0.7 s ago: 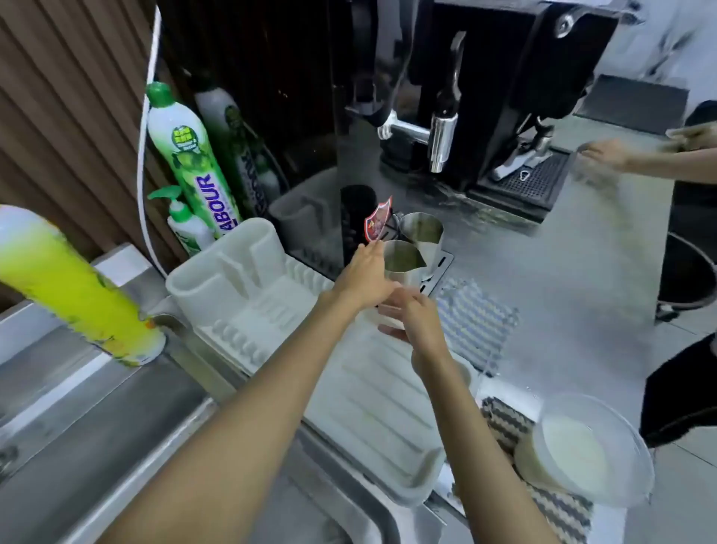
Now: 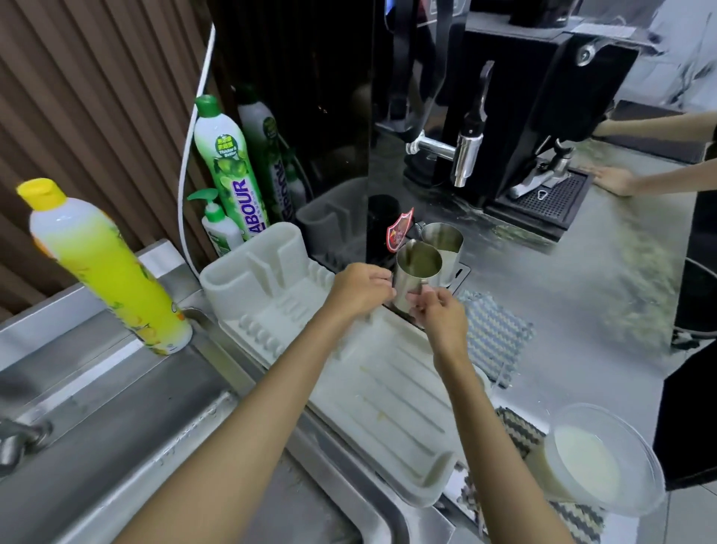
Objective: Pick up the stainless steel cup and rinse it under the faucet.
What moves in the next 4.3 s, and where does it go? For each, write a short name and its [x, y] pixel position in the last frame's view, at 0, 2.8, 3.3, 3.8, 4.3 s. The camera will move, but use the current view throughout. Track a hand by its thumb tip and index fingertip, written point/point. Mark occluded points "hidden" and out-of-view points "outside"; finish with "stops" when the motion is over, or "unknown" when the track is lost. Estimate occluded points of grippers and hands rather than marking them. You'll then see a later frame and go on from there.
stainless steel cup with handle: [416, 275] [12, 461] outside outside outside
left hand: [393, 290]/[400, 278] outside outside outside outside
right hand: [426, 290]/[410, 297] [64, 433]/[31, 453] [24, 500]/outside [6, 536]/[29, 532] outside

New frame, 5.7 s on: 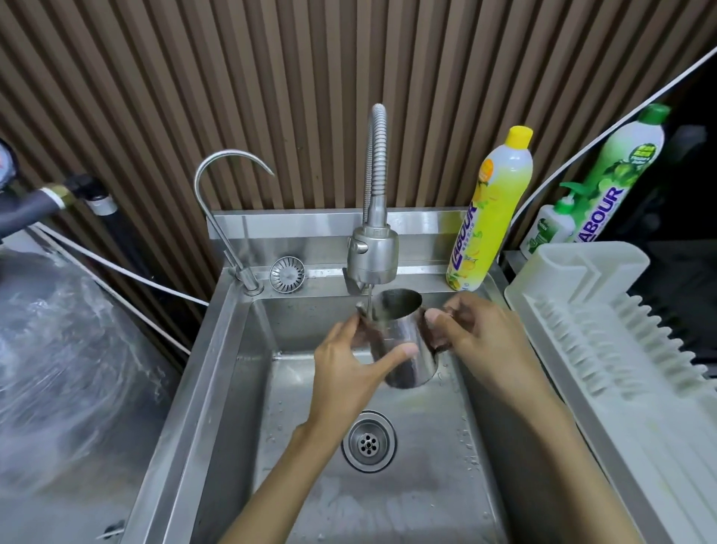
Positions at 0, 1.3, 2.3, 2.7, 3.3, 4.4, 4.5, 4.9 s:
stainless steel cup with handle: [400, 337] [380, 300] [362, 301] [393, 345] [372, 306] [361, 304] [362, 323] [403, 313]
left hand: [422, 347]/[387, 321] [398, 324]/[353, 271] [386, 324]/[348, 270] [411, 327]/[358, 313] [390, 327]/[361, 283] [396, 321]/[348, 272] [407, 316]/[346, 282] [411, 335]/[369, 303]
right hand: [425, 309]/[440, 324] [414, 305]/[422, 308] [395, 307]/[403, 315] [413, 300]/[428, 317] [399, 322]/[407, 326] [399, 314]/[402, 321] [400, 313]/[397, 319] [424, 297]/[439, 302]

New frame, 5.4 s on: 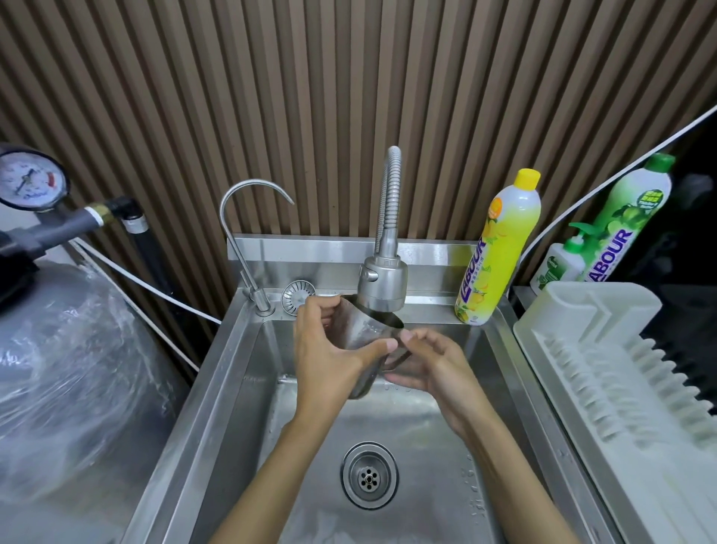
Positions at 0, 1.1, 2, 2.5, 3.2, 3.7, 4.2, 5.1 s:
stainless steel cup with handle: [363, 342] [368, 364] [361, 338] [402, 329] [380, 366] [377, 314] [376, 360] [369, 343]
left hand: [402, 344]/[348, 302] [391, 353]/[347, 322] [393, 349]/[346, 303] [408, 354]/[373, 311] [390, 351]/[358, 326] [391, 341]/[366, 282] [398, 348]/[378, 317] [411, 341]/[350, 280]
right hand: [398, 334]/[399, 344] [403, 339]/[402, 353] [398, 338]/[395, 340] [431, 314]/[438, 323] [414, 326]/[423, 349] [409, 315]/[409, 320] [413, 328]/[420, 350] [410, 333]/[404, 348]

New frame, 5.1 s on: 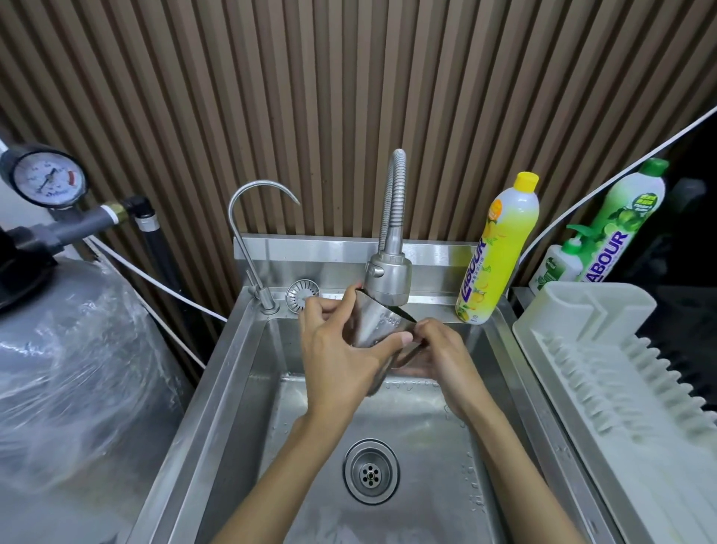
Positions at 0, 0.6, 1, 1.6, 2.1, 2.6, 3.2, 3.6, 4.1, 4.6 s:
stainless steel cup with handle: [374, 337] [401, 319] [365, 319] [398, 321] [357, 338] [402, 326] [362, 344] [401, 347] [365, 323] [402, 351]
left hand: [415, 334]/[357, 276] [413, 349]/[382, 297] [392, 333]/[351, 272] [413, 346]/[378, 290] [397, 324]/[346, 288] [414, 355]/[386, 297] [394, 339]/[357, 296] [414, 367]/[384, 310] [405, 340]/[353, 285] [423, 352]/[399, 323]
right hand: [414, 328]/[408, 341] [431, 311]/[433, 318] [399, 329]/[396, 342] [429, 315]/[438, 322] [395, 330]/[393, 345] [430, 323]/[440, 331] [400, 333]/[391, 340] [428, 341]/[426, 351] [396, 340]/[388, 343] [429, 335]/[433, 345]

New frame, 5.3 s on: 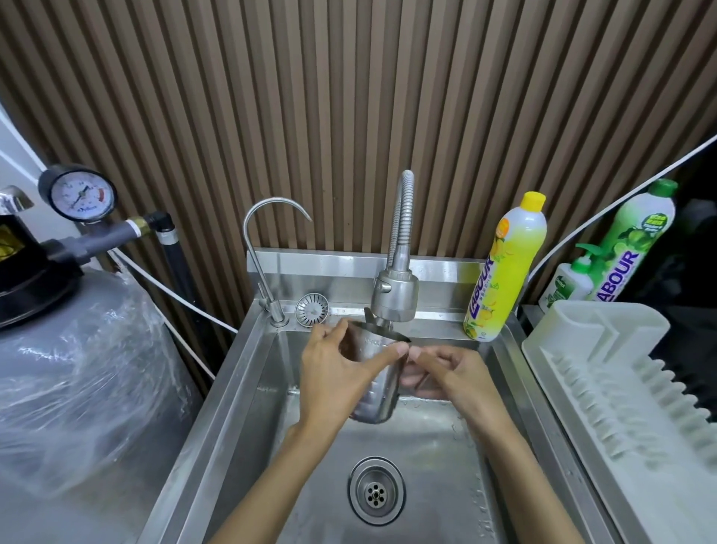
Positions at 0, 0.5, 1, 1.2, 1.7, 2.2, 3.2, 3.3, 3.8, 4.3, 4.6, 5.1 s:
stainless steel cup with handle: [373, 370] [404, 331] [375, 368] [399, 377] [386, 325] [394, 371] [375, 371] [392, 377] [394, 325] [388, 373] [415, 356] [379, 325]
left hand: [411, 348]/[368, 326] [424, 357]/[381, 306] [410, 343]/[375, 341] [420, 361]/[403, 344] [407, 349]/[373, 289] [418, 356]/[392, 331] [399, 350]/[375, 341] [403, 359]/[384, 349] [412, 346]/[386, 295] [408, 351]/[388, 334] [415, 363]/[401, 330] [402, 342]/[367, 291]
right hand: [409, 351]/[403, 361] [434, 336]/[431, 335] [409, 349]/[403, 364] [432, 351]/[437, 367] [418, 340]/[422, 344] [423, 344]/[429, 355] [409, 343]/[419, 359] [417, 343]/[432, 361] [427, 325]/[436, 336] [420, 341]/[426, 358] [437, 332]/[452, 350] [411, 332]/[414, 342]

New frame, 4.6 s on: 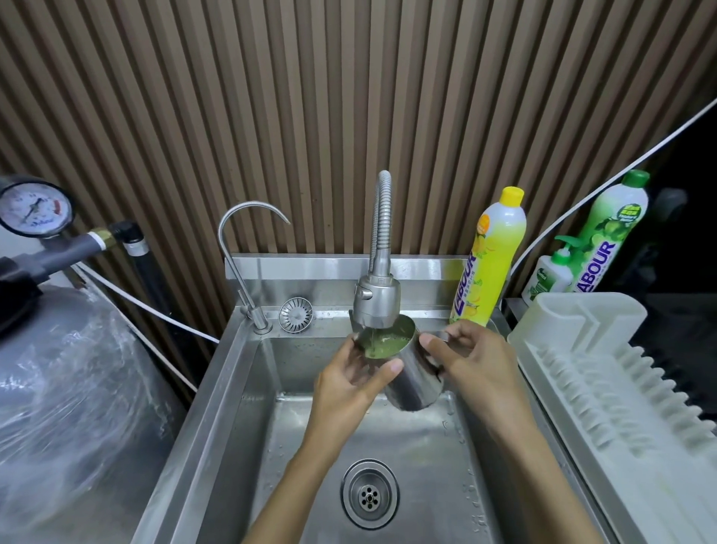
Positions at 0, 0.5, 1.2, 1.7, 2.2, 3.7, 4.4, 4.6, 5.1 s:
stainless steel cup with handle: [400, 361] [363, 331] [391, 349] [360, 337] [402, 362] [385, 323] [389, 378] [398, 355] [362, 337]
left hand: [400, 368]/[385, 335] [386, 347]/[348, 296] [412, 374]/[371, 316] [390, 359]/[350, 293] [417, 371]/[393, 341] [406, 353]/[363, 292] [393, 381]/[378, 348] [403, 385]/[383, 337] [388, 348]/[352, 289]
right hand: [421, 335]/[438, 353] [396, 336]/[398, 346] [410, 337]/[425, 349] [394, 340]/[397, 353] [419, 330]/[434, 348] [418, 331]/[419, 336] [410, 344]/[426, 360] [421, 347]/[433, 357] [394, 340]/[394, 351]

